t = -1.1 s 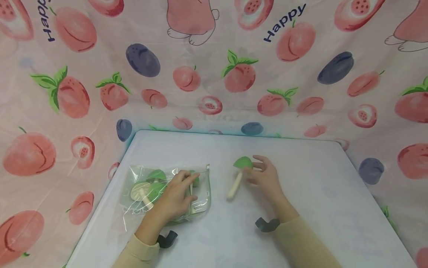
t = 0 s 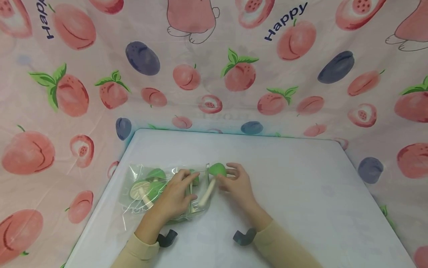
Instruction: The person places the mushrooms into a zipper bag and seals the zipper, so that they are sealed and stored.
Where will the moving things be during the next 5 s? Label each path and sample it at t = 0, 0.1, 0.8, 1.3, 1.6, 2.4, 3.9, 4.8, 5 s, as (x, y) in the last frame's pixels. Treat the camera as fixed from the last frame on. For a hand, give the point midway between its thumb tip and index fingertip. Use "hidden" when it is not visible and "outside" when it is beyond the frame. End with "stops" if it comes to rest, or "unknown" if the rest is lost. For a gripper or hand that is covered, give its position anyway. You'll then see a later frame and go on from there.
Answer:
green-capped toy mushroom: (211, 183) (211, 184) (207, 186) (206, 187) (206, 187) (203, 188) (196, 186) stops
right hand: (223, 169) (222, 170) (218, 174) (216, 176) (216, 177) (216, 179) (211, 178) stops

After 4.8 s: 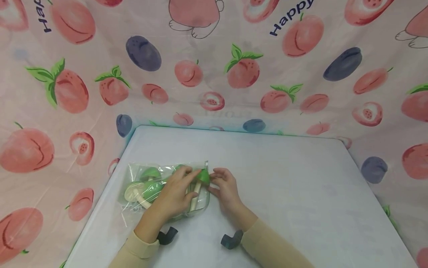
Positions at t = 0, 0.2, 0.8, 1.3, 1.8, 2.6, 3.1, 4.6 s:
right hand: (215, 175) (214, 175) (210, 175) (212, 174) (209, 175) (213, 174) (217, 174) (206, 206)

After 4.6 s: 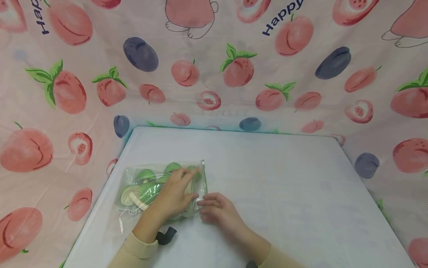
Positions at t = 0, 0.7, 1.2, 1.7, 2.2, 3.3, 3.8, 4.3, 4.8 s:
clear zipper bag with mushrooms: (163, 193) (163, 193) (163, 194) (164, 195) (165, 195) (167, 196) (169, 197) stops
left hand: (200, 180) (194, 170) (190, 164) (188, 158) (194, 155) (204, 153) stops
right hand: (204, 203) (201, 207) (203, 205) (206, 208) (211, 210) (216, 210) (217, 210) (218, 209) (220, 211)

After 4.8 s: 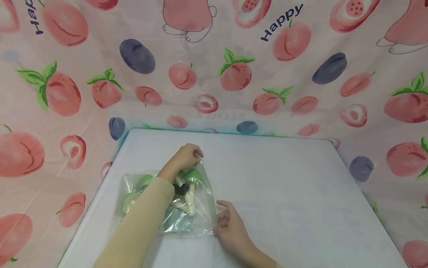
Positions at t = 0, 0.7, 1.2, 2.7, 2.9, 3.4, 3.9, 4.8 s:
clear zipper bag with mushrooms: (168, 202) (172, 202) (174, 203) (176, 202) stops
left hand: (200, 158) (204, 159) (208, 161) (212, 162) (212, 161) (213, 160) stops
right hand: (216, 215) (229, 186) (226, 167) (216, 166) (217, 167) (218, 169) (218, 172) (219, 175)

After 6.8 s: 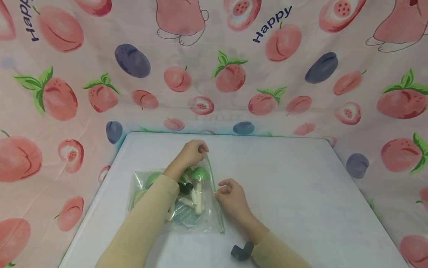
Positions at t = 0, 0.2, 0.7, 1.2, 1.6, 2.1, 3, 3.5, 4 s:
right hand: (218, 189) (219, 190) (221, 194) (223, 198) (225, 203) (227, 209) (226, 206) (228, 200) (230, 196)

